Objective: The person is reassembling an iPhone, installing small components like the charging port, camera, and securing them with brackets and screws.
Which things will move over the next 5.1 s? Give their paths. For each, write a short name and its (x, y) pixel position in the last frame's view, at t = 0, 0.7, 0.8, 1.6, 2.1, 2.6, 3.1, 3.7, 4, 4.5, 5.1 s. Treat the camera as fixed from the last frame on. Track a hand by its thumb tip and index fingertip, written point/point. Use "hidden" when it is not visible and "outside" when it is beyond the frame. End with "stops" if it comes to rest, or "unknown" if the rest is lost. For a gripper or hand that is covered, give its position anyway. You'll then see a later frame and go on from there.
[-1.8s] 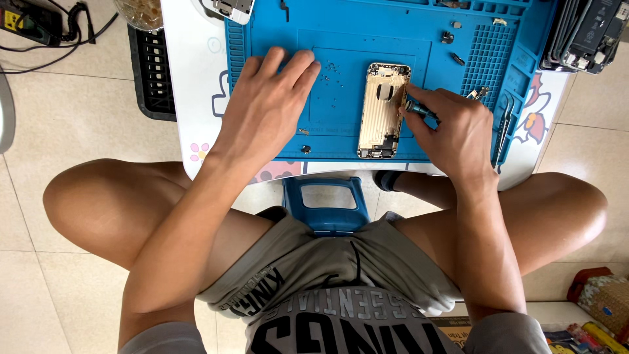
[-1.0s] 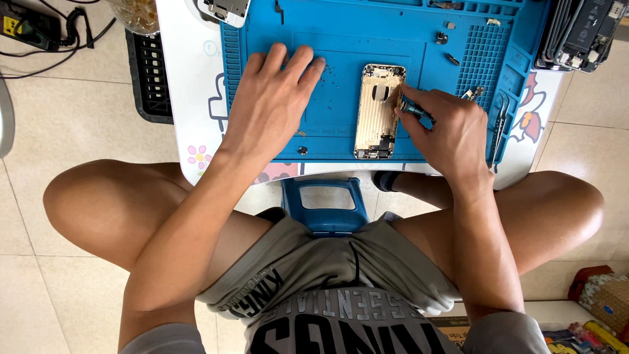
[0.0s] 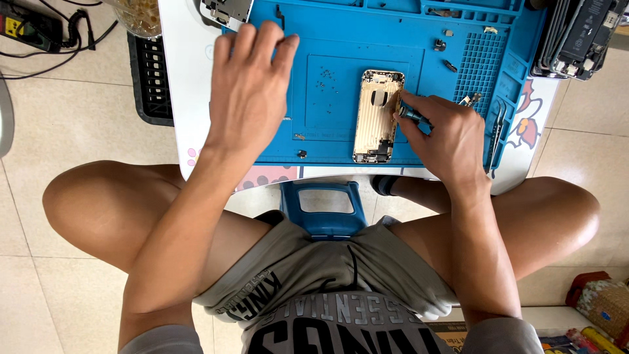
teal precision screwdriver: (413, 116) (415, 117) (414, 117) (414, 115) (413, 116) (414, 116) (413, 119) (492, 129) (503, 136) (484, 163) (492, 164)
left hand: (276, 56)/(292, 36) (282, 70)/(300, 48) (276, 66)/(294, 50) (279, 65)/(295, 50) (285, 67)/(301, 51) (283, 49)/(288, 49) (298, 39)/(294, 39) (369, 108)/(377, 126) (388, 120)/(396, 124) (398, 138)/(408, 143) (401, 144)/(410, 153)
right hand: (404, 115)/(403, 92) (402, 116)/(406, 91) (403, 116)/(404, 91) (404, 115)/(405, 91) (402, 115)/(404, 90) (402, 116)/(404, 92) (401, 118)/(404, 95) (493, 117)/(454, 110) (549, 147)/(494, 123) (507, 168)/(475, 157) (521, 171)/(482, 158)

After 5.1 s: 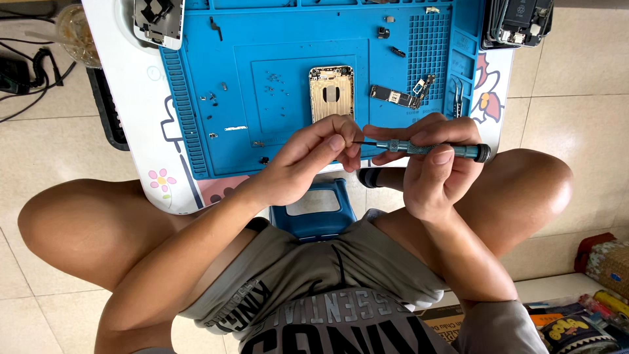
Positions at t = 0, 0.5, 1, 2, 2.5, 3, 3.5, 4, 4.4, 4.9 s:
teal precision screwdriver: (425, 148) (421, 147) (425, 145) (426, 148) (416, 152) (417, 140) (415, 138) stops
left hand: (341, 140)/(353, 147) (343, 144)/(356, 149) (346, 144)/(358, 146) (349, 145)/(360, 149) (347, 138)/(360, 140) (351, 139)/(359, 135) (350, 136)/(355, 132) stops
right hand: (449, 152)/(418, 143) (446, 147)/(421, 139) (451, 146)/(422, 139) (446, 147)/(419, 143) (428, 156)/(414, 148) (431, 139)/(409, 137) (430, 135)/(411, 132) (427, 130)/(406, 130) (432, 129)/(412, 130) (431, 129)/(406, 128)

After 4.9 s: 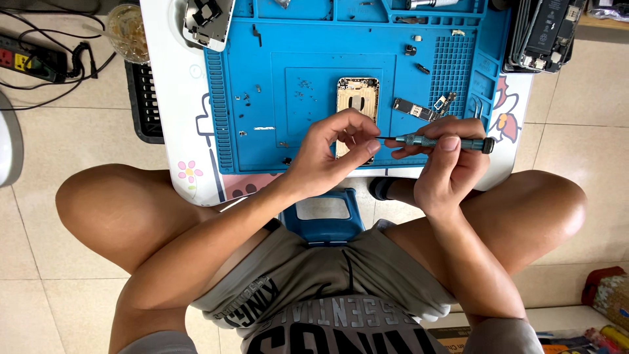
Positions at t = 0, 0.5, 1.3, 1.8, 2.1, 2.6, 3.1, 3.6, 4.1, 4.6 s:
teal precision screwdriver: (438, 143) (478, 124) (477, 134) (444, 156) (425, 165) (393, 169) (388, 171) (385, 170) (380, 175) (375, 170)
tiny screw: (377, 138) (413, 116) (410, 130) (387, 154) (379, 168) hidden hidden hidden hidden hidden
left hand: (378, 146)/(379, 135) (348, 118)/(351, 114) (349, 174)/(349, 160) (349, 171)/(352, 160) (349, 171)/(350, 164) (350, 166)/(349, 168) stops
right hand: (456, 139)/(431, 137) (496, 120)/(482, 114) (491, 140)/(482, 127) (431, 157)/(441, 141) (412, 167)/(463, 154) (380, 170)/(415, 162) (374, 171)/(403, 163) (372, 172)/(399, 162) (372, 175)/(391, 172) (371, 168)/(375, 158)

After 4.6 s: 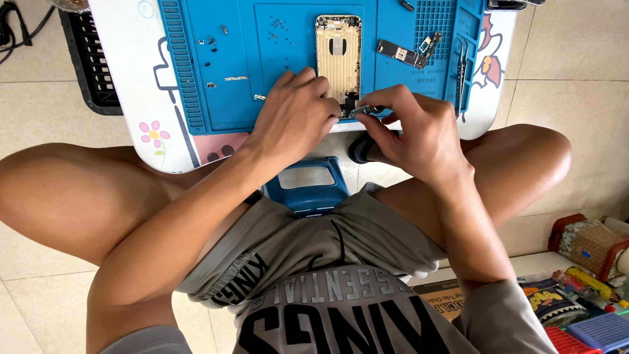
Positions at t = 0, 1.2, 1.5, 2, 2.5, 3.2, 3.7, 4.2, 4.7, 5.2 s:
teal precision screwdriver: (368, 110) (350, 103) (352, 103) (352, 106) (353, 105) (352, 105) (348, 105) (349, 104) (353, 101) (374, 97)
right hand: (363, 110)/(368, 96) (371, 114)/(378, 122) (376, 116)/(377, 125) (383, 118)/(375, 126) (363, 124)/(361, 131) (367, 119)/(368, 125) (362, 118)/(360, 128) (364, 119)/(366, 130) (363, 119)/(362, 125) (359, 124)/(361, 131)

